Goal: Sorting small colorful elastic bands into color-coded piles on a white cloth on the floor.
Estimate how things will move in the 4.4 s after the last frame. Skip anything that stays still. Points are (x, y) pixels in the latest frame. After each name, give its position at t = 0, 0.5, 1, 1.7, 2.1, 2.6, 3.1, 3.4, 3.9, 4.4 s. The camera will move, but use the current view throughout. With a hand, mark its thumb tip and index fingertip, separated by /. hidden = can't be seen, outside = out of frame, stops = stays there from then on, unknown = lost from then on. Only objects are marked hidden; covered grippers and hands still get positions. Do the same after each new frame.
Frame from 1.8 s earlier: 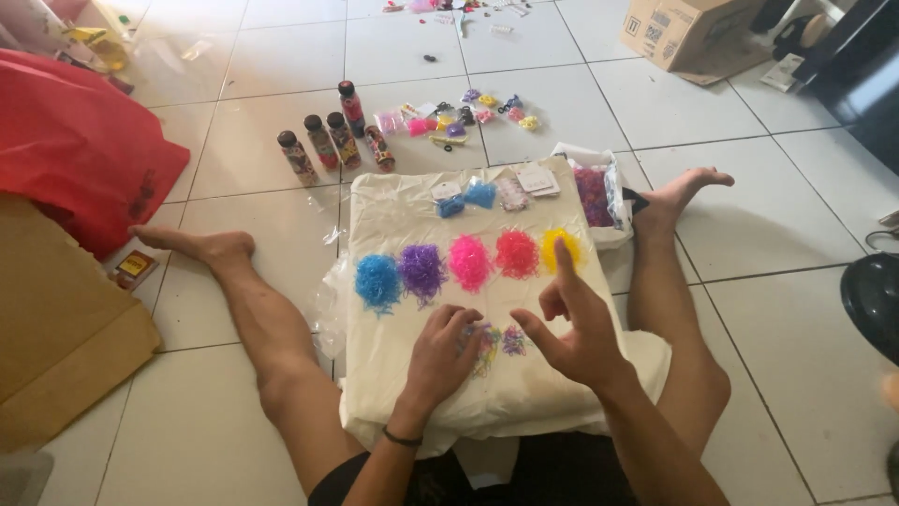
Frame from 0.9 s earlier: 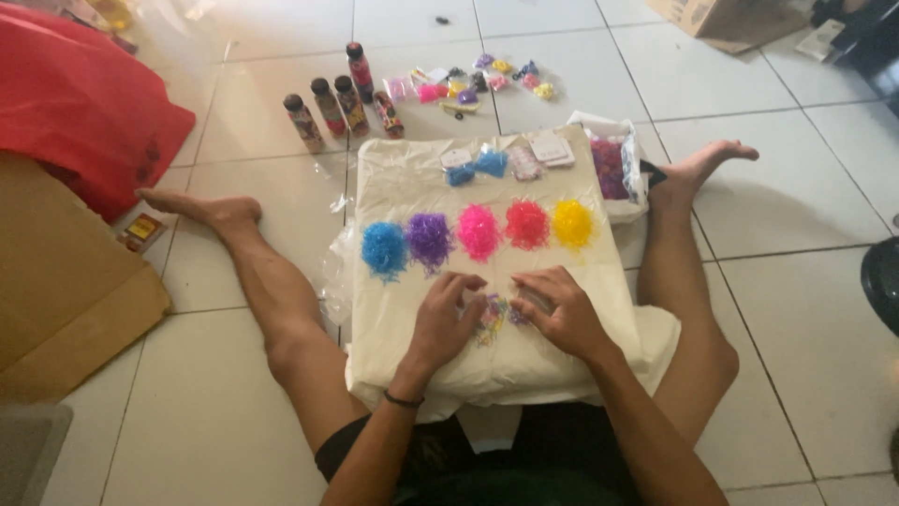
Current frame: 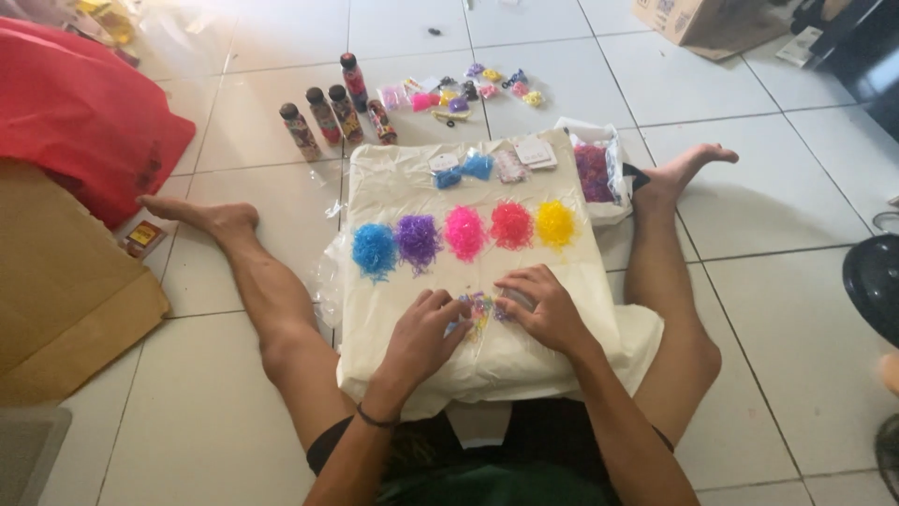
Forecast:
small yellow elastic band: hidden hidden hidden (447, 300) (434, 295) (450, 291) (450, 297) (459, 290) (521, 264) (575, 197)
left hand: (469, 324)/(468, 317) (471, 329)/(461, 335) (468, 324)/(467, 322) (449, 306)/(453, 300) (434, 297)/(428, 281) (446, 302)/(441, 287) (449, 300)/(450, 298) (444, 301)/(445, 299) (456, 314)/(454, 311) (457, 309)/(455, 310)
right hand: (497, 303)/(497, 286) (496, 304)/(492, 283) (565, 267)/(548, 228) (448, 314)/(442, 298) (437, 305)/(433, 293) (453, 289)/(450, 286) (452, 297)/(450, 291) (462, 288)/(460, 285) (523, 265)/(521, 263) (578, 201)/(578, 198)

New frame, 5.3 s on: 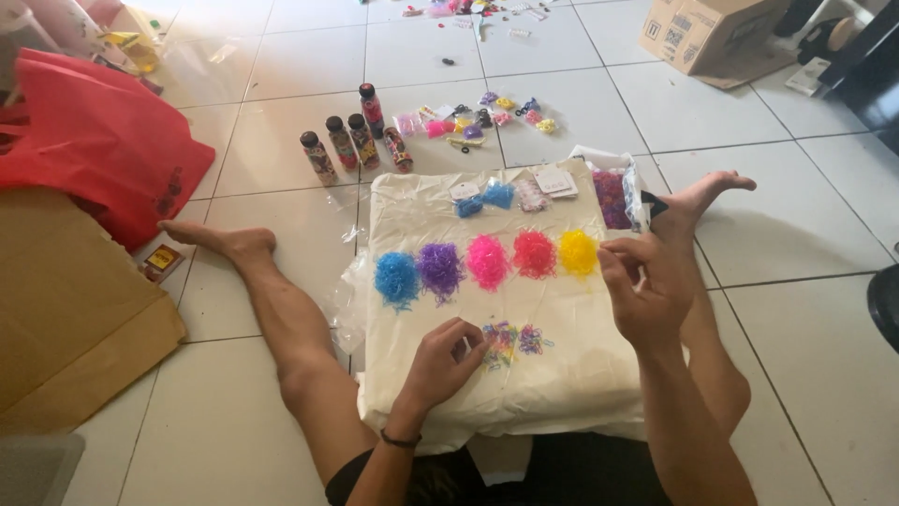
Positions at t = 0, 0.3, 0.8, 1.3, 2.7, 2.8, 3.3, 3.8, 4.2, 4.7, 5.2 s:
small yellow elastic band: (598, 246) (562, 240) hidden hidden hidden hidden hidden hidden hidden hidden hidden
left hand: (486, 344)/(485, 342) (491, 344)/(484, 349) (488, 346)/(485, 349) (501, 350)/(485, 352) (486, 306)/(484, 306) (482, 306)/(483, 307) (483, 314)/(481, 318) (510, 342)/(505, 319) (492, 330)/(494, 325) (491, 326)/(491, 319) (489, 336)/(489, 318)
right hand: (596, 250)/(603, 247) (566, 248)/(566, 238) (569, 228)/(572, 227) (512, 343)/(507, 316) (518, 327)/(526, 280) (521, 326)/(524, 280) (588, 190)/(698, 117) (514, 350)/(511, 314) (511, 337)/(511, 328) stops

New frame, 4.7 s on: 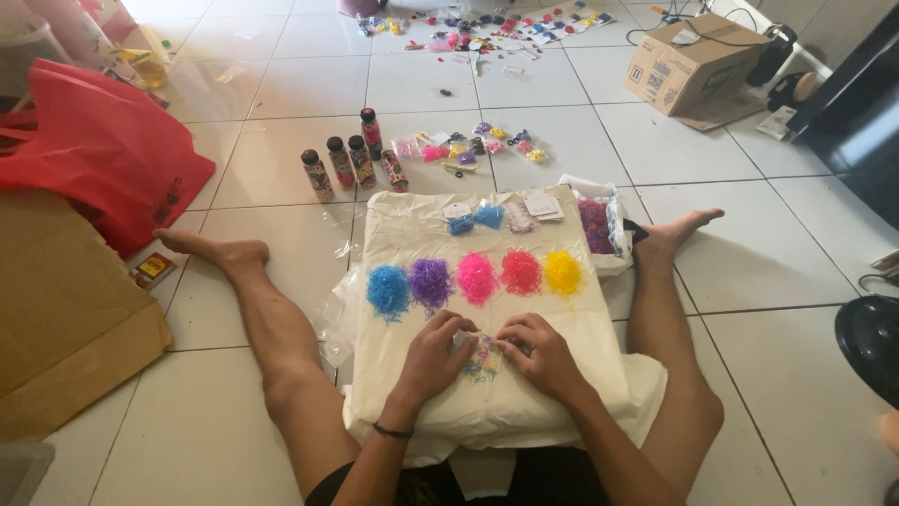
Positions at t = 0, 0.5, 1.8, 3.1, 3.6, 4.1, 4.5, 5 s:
small yellow elastic band: hidden hidden hidden (490, 335) (491, 352) (496, 348) (495, 328) (496, 313)
left hand: (476, 338)/(476, 331) (473, 346)/(474, 329) (470, 341)/(471, 327) (484, 335)/(485, 331) (463, 346)/(464, 341) (461, 336)/(466, 331) (492, 330)/(492, 325) (496, 311)/(494, 308)
right hand: (497, 343)/(499, 340) (498, 346)/(496, 335) (495, 358)/(496, 354) (497, 337)/(498, 336) (495, 356)/(498, 352) (498, 353)/(505, 349) (497, 333)/(499, 334) (499, 317)/(493, 318)

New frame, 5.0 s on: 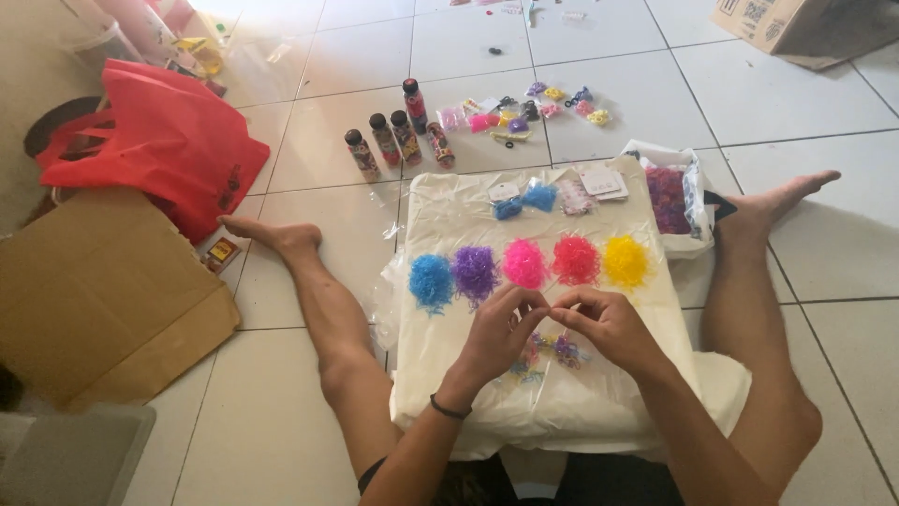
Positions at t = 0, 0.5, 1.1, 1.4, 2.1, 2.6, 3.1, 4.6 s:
small yellow elastic band: (548, 311) (551, 279) (546, 286) (557, 279) (544, 291) (550, 288) (545, 286) (630, 242)
left hand: (548, 309)/(546, 306) (549, 282)/(545, 276) (544, 288)/(543, 284) (538, 289)/(537, 286) (544, 292)/(545, 287) (550, 297)/(546, 283) (545, 287)/(543, 284) (525, 275)/(525, 282)
right hand: (551, 315)/(544, 315) (551, 283)/(551, 280) (546, 290)/(547, 286) (558, 286)/(564, 277) (549, 293)/(550, 286) (555, 289)/(552, 293) (550, 294)/(549, 286) (636, 245)/(636, 241)

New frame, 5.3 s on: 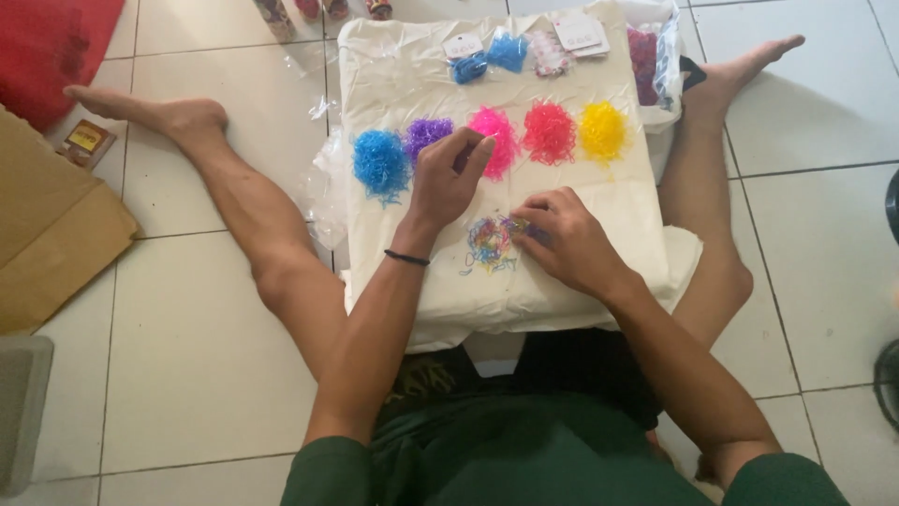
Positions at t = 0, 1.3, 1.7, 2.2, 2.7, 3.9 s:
small yellow elastic band: hidden (529, 190) (531, 183) (549, 198) (555, 196) (554, 168)
left hand: (491, 141)/(489, 154) (528, 188)/(529, 184) (527, 180)/(527, 176) (520, 220)/(516, 222) (520, 223)/(514, 215) (531, 201)/(527, 195)
right hand: (513, 237)/(512, 216) (527, 194)/(524, 197) (532, 191)/(530, 185) (555, 199)/(552, 195) (559, 202)/(557, 193) (557, 164)/(552, 168)

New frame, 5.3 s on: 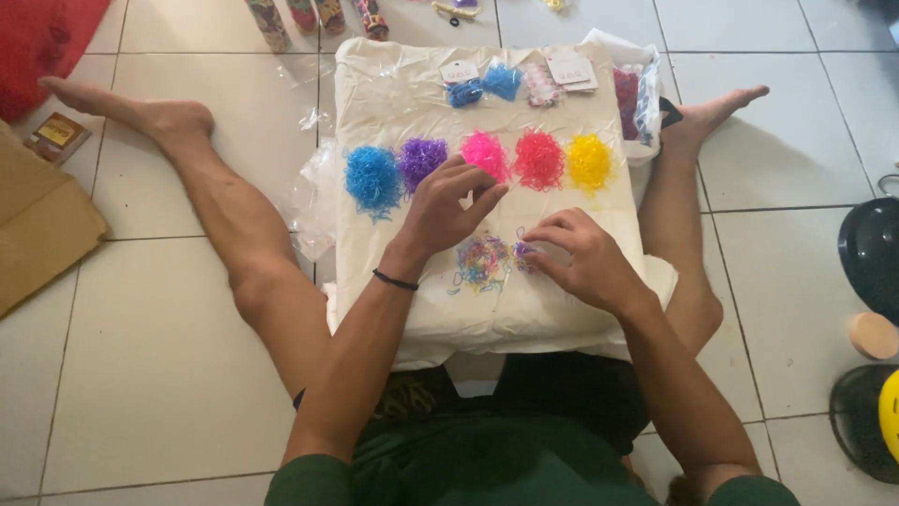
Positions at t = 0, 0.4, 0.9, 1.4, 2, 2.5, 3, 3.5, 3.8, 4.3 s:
small yellow elastic band: hidden hidden hidden hidden (482, 250) (497, 240) (497, 236) (498, 236) (497, 235) (514, 231)
left hand: (505, 189)/(496, 196) (495, 176)/(489, 204) (486, 168)/(481, 191) (485, 223)/(486, 220) (472, 255)/(472, 242) (497, 242)/(493, 236) (487, 236)/(482, 237) (491, 238)/(488, 239) (493, 239)/(489, 240) (481, 247)/(481, 247)
right hand: (526, 255)/(523, 239) (478, 258)/(478, 246) (475, 257)/(474, 248) (512, 255)/(510, 243) (490, 253)/(490, 245) (503, 243)/(498, 237) (506, 236)/(499, 234) (504, 237)/(500, 229) (500, 234)/(499, 230) (518, 234)/(513, 231)

